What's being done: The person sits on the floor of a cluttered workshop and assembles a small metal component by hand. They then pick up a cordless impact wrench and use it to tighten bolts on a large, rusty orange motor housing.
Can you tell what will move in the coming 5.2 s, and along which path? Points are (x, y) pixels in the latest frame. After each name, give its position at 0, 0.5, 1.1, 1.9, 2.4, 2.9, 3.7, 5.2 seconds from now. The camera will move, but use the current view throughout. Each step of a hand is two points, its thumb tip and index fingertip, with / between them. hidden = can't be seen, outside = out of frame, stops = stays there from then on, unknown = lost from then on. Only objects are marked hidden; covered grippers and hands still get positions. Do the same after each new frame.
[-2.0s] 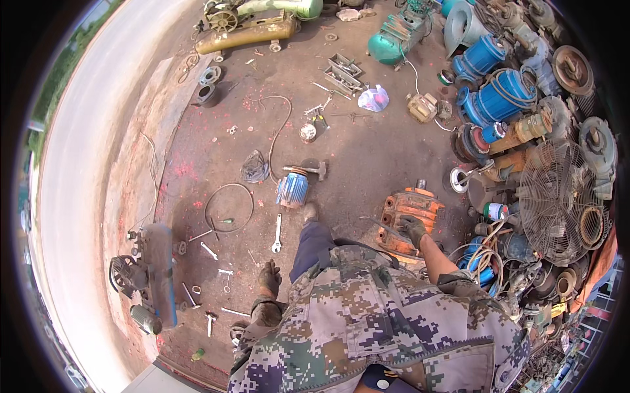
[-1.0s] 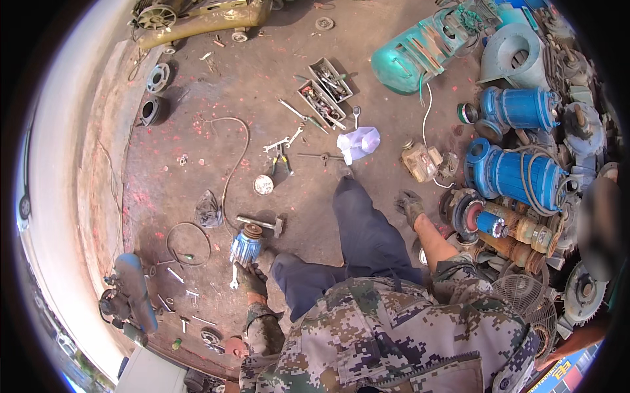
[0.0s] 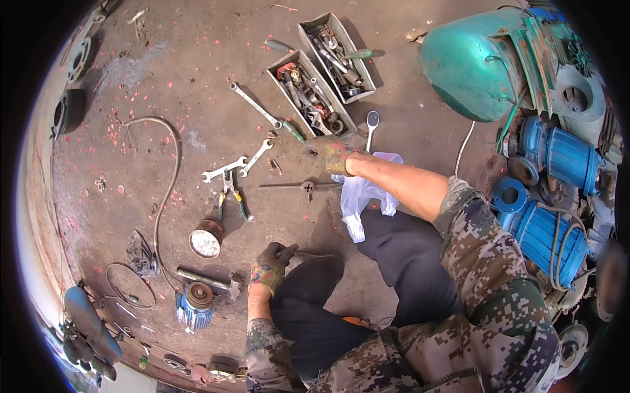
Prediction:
round metal threading die: hidden hidden hidden hidden (313, 111) (276, 183) (267, 189) (266, 195)
rusty threaded bolt: hidden hidden hidden hidden (282, 207) (267, 197) (262, 198) (262, 205)
left hand: (293, 249)/(286, 254) (272, 236)/(273, 235) (292, 240)/(281, 242) (291, 241)/(281, 243) (286, 212)/(280, 212) (271, 203)/(272, 204) (262, 207)/(267, 208) (262, 213)/(260, 209)
right hand: (308, 162)/(305, 156) (360, 134)/(353, 133) (368, 64)/(368, 57) (342, 100)/(338, 91) (322, 120)/(326, 113) (286, 197)/(264, 181) (275, 201)/(254, 187) (271, 212)/(259, 188)

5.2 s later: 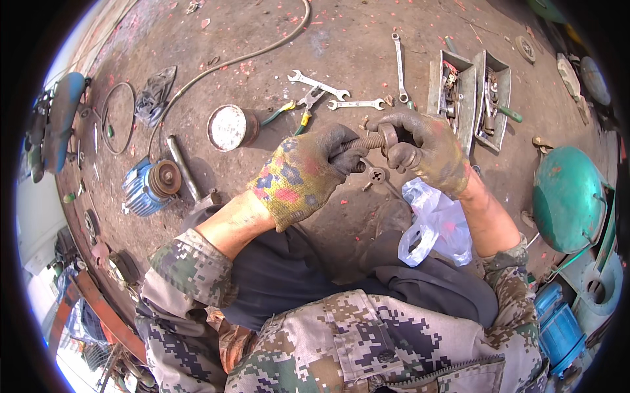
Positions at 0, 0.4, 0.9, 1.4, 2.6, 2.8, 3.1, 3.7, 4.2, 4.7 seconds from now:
round metal threading die: (388, 137) (378, 132) (383, 144) (372, 133) (364, 138) (363, 140) (367, 148) (361, 141) (369, 137) (364, 141)
rusty threaded bolt: (362, 144) (352, 140) (358, 147) (357, 140) (350, 145) (348, 145) (349, 149) (336, 147) (351, 143) (347, 139)
rusty threaded bolt: (357, 167) (349, 167) (352, 176) (346, 172) (338, 175) (337, 176) (339, 181) (335, 174) (331, 168) (335, 163)
left hand: (358, 153)/(351, 149) (348, 149)/(343, 149) (356, 154)/(348, 161) (356, 151)/(349, 159) (354, 176)/(354, 158) (345, 173)/(353, 150) (354, 163)/(345, 164) (344, 159)/(333, 137) (344, 151)/(345, 159) (340, 138)/(336, 157)
right hand: (387, 156)/(376, 126) (387, 146)/(366, 116) (398, 139)/(366, 121) (376, 138)/(369, 121) (368, 148)/(353, 124) (381, 142)/(352, 123) (370, 151)/(351, 132) (371, 155)/(347, 134) (366, 164)/(360, 123) (376, 135)/(355, 133)

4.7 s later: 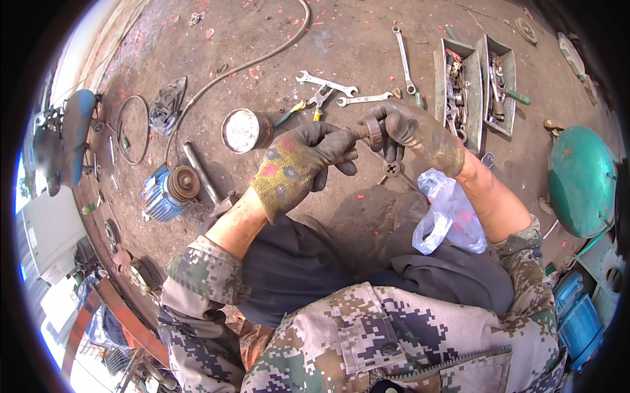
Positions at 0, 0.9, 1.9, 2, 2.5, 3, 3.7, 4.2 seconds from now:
rusty threaded bolt: (348, 156) (345, 157) (343, 154) (343, 156) (352, 149) hidden hidden (347, 173)
left hand: (351, 132)/(349, 151) (355, 136)/(354, 149) (353, 138)/(353, 140) (350, 132)/(353, 144) (350, 133)/(347, 136) (353, 138)/(344, 135) (351, 125)/(352, 129) (360, 143)/(348, 155)
right hand: (384, 126)/(365, 127) (373, 139)/(367, 121) (367, 140)/(366, 134) (376, 126)/(367, 133) (363, 151)/(357, 114) (379, 119)/(364, 133) (366, 138)/(358, 118) (374, 141)/(360, 131)

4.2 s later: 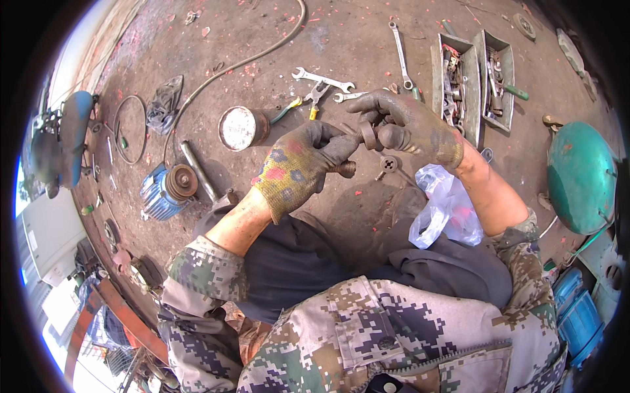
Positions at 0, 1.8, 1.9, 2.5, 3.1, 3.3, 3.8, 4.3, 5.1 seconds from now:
round metal threading die: (369, 136) (365, 133) (367, 138) (362, 132) (354, 129) (360, 130) (353, 128) (357, 124) (360, 131)
rusty threaded bolt: (356, 139) (346, 139) (348, 141) (344, 134) (338, 131) (344, 132) (333, 131) (342, 130) (337, 132)
rusty threaded bolt: (344, 169) hidden hidden hidden hidden hidden hidden (307, 193) (330, 171)
left hand: (356, 138)/(344, 151) (349, 151)/(341, 130) (350, 152)/(341, 131) (348, 138)/(339, 133) (340, 131)/(328, 130) (342, 135)/(331, 131) (336, 135)/(326, 127) (317, 105)/(321, 156) (346, 136)/(337, 128)
right hand: (370, 136)/(356, 127) (368, 117)/(362, 145) (368, 117)/(362, 146) (366, 146)/(343, 120) (366, 118)/(346, 131) (368, 122)/(347, 118) (361, 127)/(344, 130) (353, 142)/(344, 119) (365, 127)/(346, 122)

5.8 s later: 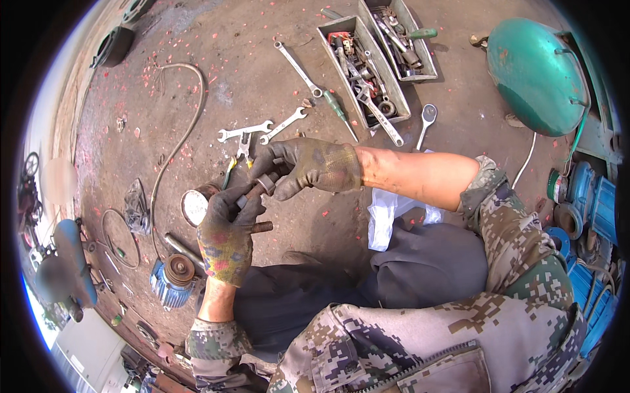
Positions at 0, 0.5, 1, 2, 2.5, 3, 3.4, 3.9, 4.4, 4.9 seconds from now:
left hand: (254, 196)/(248, 190) (254, 200)/(249, 191) (257, 198)/(253, 191) (254, 190)/(256, 191) (246, 185)/(250, 185) (240, 180)/(251, 187) (231, 177)/(247, 186) (226, 178)/(245, 186) (231, 178)/(249, 190) (256, 167)/(267, 182)
right hand: (262, 172)/(255, 187) (261, 190)/(259, 187) (281, 194)/(262, 180) (263, 169)/(265, 185) (273, 169)/(258, 174) (268, 167)/(256, 176) (264, 160)/(258, 177) (258, 174)/(264, 192) (266, 193)/(256, 176) (281, 149)/(266, 160)

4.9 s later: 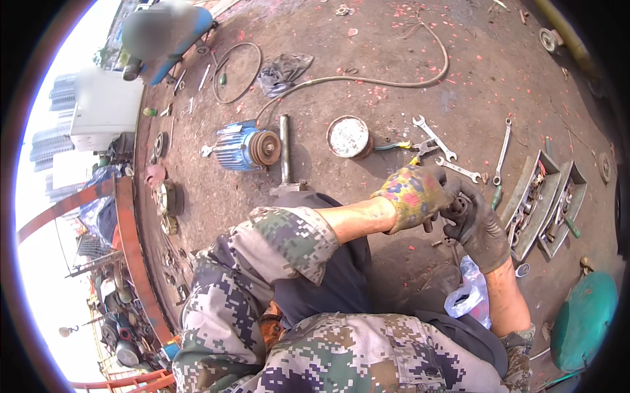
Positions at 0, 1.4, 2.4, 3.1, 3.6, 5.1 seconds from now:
round metal threading die: (459, 206) (456, 206) (454, 220) hidden hidden hidden
rusty threaded bolt: hidden (445, 197) (448, 212) (463, 203) hidden hidden
rusty threaded bolt: hidden (417, 222) (420, 226) (443, 221) hidden hidden
left hand: (462, 189)/(445, 199) (454, 175)/(436, 190) (457, 190)/(439, 199) (458, 183)/(451, 200) (333, 175)/(348, 187) (214, 257)/(231, 236)
right hand: (490, 204)/(460, 189) (479, 199)/(450, 186) (465, 215)/(438, 207) (504, 211)/(510, 195) (386, 161)/(384, 153) (225, 194)/(242, 192)

